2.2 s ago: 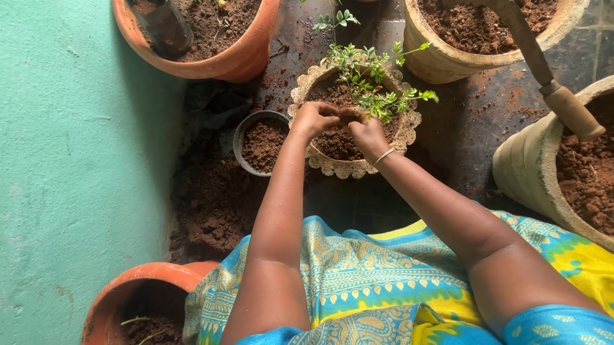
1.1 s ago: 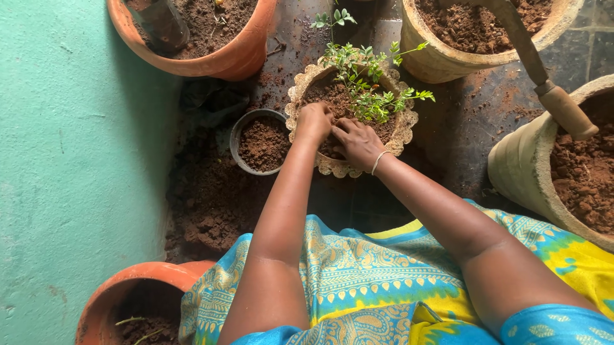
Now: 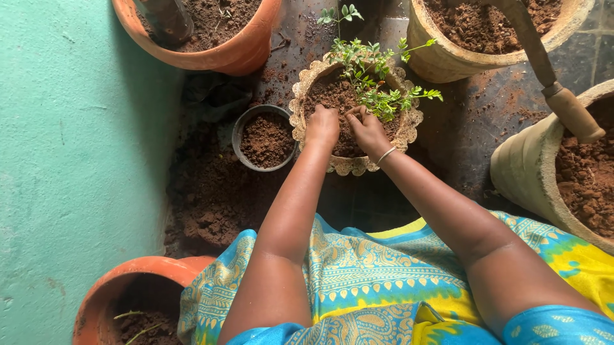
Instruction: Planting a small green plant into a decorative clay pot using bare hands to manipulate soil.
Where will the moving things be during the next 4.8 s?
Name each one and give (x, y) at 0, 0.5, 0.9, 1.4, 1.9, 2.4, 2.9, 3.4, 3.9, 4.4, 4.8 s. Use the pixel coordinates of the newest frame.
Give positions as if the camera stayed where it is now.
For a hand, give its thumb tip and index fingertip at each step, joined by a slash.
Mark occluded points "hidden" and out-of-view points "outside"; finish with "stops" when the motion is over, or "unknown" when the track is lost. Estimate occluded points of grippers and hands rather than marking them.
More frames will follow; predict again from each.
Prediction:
left hand: (330, 124)/(330, 120) (338, 105)/(339, 107) (338, 109)/(340, 105) (340, 111)/(342, 116) (335, 104)/(339, 118) (337, 110)/(341, 113) (338, 102)/(344, 114) (334, 91)/(343, 109) (335, 96)/(343, 108) (339, 104)/(344, 111) (336, 112)/(343, 109)
right hand: (350, 116)/(349, 117) (344, 119)/(342, 112) (346, 115)/(344, 112) (350, 109)/(347, 116) (352, 109)/(343, 114) (349, 115)/(344, 107) (356, 100)/(342, 106) (348, 113)/(342, 105) (349, 114)/(339, 106) (355, 108)/(347, 102) (359, 105)/(351, 106)

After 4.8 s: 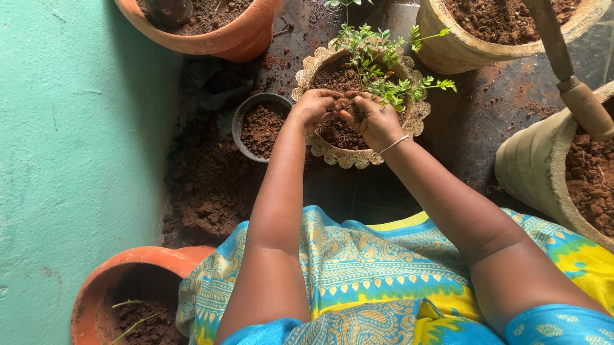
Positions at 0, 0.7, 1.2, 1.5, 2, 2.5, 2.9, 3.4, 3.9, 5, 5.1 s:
handful of brown soil: (345, 105) (348, 109) (347, 110) (348, 107) (348, 105) (343, 113) (352, 108) (359, 106) (359, 106) (363, 108) (364, 109)
left hand: (337, 101)/(344, 98) (342, 102)/(342, 101) (340, 95)/(342, 99) (341, 94)/(346, 101) (340, 103)/(344, 101) (344, 102)/(336, 101) (347, 115)/(345, 96) (352, 98)/(356, 98) (363, 107)/(352, 99) (348, 107)/(349, 97) (348, 107)/(351, 98)
right hand: (361, 94)/(353, 95) (357, 94)/(358, 97) (360, 90)/(360, 100) (358, 95)/(354, 99) (361, 108)/(358, 98) (350, 135)/(348, 106) (355, 109)/(356, 101) (369, 97)/(367, 93) (366, 96)/(363, 91) (368, 123)/(370, 111) (366, 124)/(368, 112)

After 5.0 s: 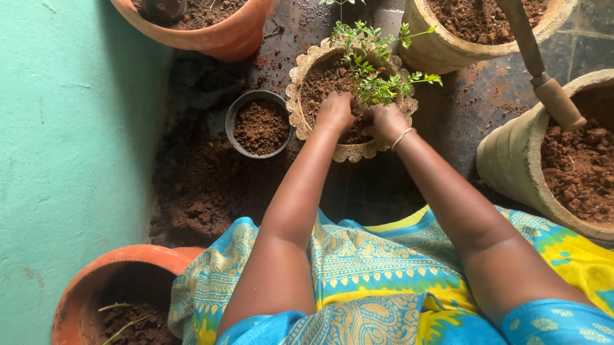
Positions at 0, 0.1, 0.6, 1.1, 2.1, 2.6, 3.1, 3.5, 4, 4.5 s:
left hand: (346, 113)/(347, 103) (347, 113)/(349, 104) (355, 107)/(351, 105) (355, 107)/(352, 106) (357, 105)/(352, 108) (351, 115)/(348, 94) (353, 105)/(350, 99) (350, 96)/(351, 100) (354, 108)/(353, 106) (349, 109)/(344, 109)
right hand: (365, 128)/(367, 118) (364, 130)/(365, 118) (366, 107)/(371, 104) (361, 113)/(368, 107) (360, 108)/(363, 106) (359, 116)/(368, 101) (360, 113)/(364, 107) (363, 103)/(361, 107) (365, 106)/(363, 102) (360, 121)/(370, 114)

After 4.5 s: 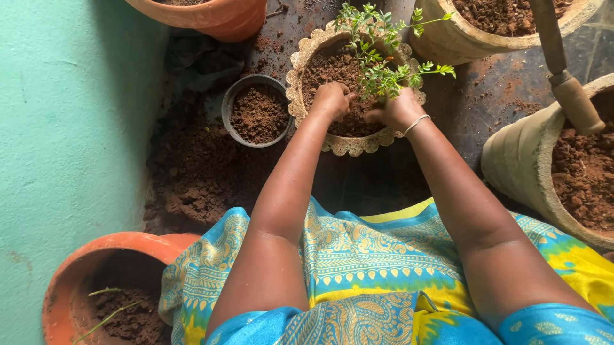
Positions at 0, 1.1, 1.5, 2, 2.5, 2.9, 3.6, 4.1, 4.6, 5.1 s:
left hand: (355, 96)/(349, 96) (344, 97)/(346, 89) (357, 104)/(341, 96) (354, 92)/(353, 89) (353, 83)/(354, 97) (356, 96)/(359, 97) (346, 112)/(344, 104) (351, 93)/(360, 93) (355, 86)/(355, 98) (356, 83)/(361, 99)
right hand: (366, 109)/(377, 102) (370, 92)/(368, 93) (364, 115)/(375, 95) (365, 98)/(365, 91) (373, 94)/(369, 89) (376, 89)/(373, 91) (360, 128)/(363, 109) (368, 101)/(366, 90) (368, 94)/(367, 96) (372, 95)/(369, 89)

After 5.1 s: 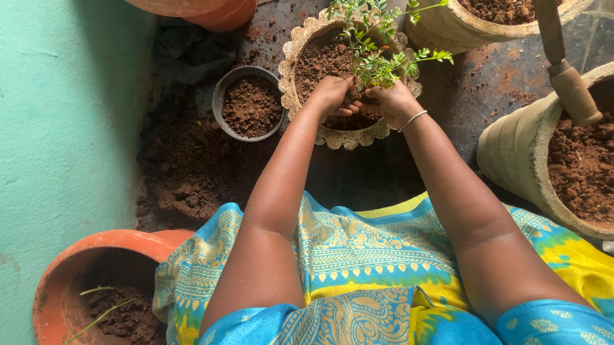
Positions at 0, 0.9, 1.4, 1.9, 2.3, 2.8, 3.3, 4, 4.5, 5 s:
left hand: (351, 76)/(356, 92) (349, 90)/(350, 89) (352, 86)/(352, 89) (354, 81)/(348, 93) (355, 83)/(341, 73) (347, 115)/(340, 75) (343, 90)/(346, 83) (343, 70)/(346, 87) (347, 83)/(351, 87) (354, 88)/(351, 90)
right hand: (367, 88)/(364, 82) (366, 95)/(365, 85) (367, 93)/(365, 84) (365, 96)/(362, 87) (377, 81)/(381, 74) (351, 113)/(365, 93) (369, 96)/(371, 86) (369, 80)/(365, 83) (363, 92)/(362, 77) (360, 93)/(362, 81)

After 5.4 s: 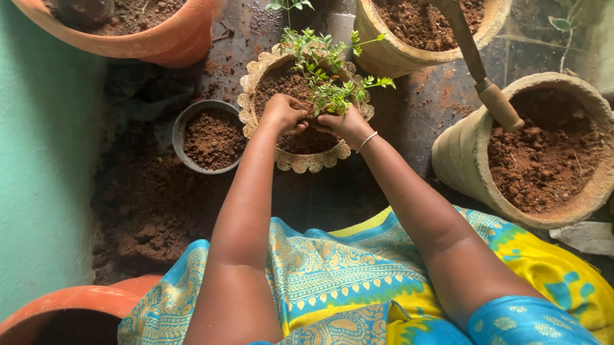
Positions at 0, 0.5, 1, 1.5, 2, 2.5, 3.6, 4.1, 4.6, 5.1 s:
handful of brown soil: (312, 121) (310, 123) (312, 125) (315, 120) (317, 115) (318, 118) (322, 128) (315, 117) (315, 122) (317, 127)
left hand: (307, 115)/(305, 112) (315, 112)/(308, 117) (316, 113)/(307, 117) (319, 110)/(309, 113) (312, 111)/(313, 109) (320, 113)/(307, 114) (320, 144)/(303, 104) (310, 124)/(305, 103) (312, 115)/(303, 105) (307, 132)/(301, 111)
right hand: (319, 118)/(318, 107) (320, 117)/(322, 109) (318, 117)/(317, 110) (324, 116)/(323, 108) (327, 115)/(322, 104) (322, 115)/(319, 110) (320, 142)/(331, 118) (320, 127)/(321, 115) (323, 121)/(322, 110) (329, 118)/(331, 109)

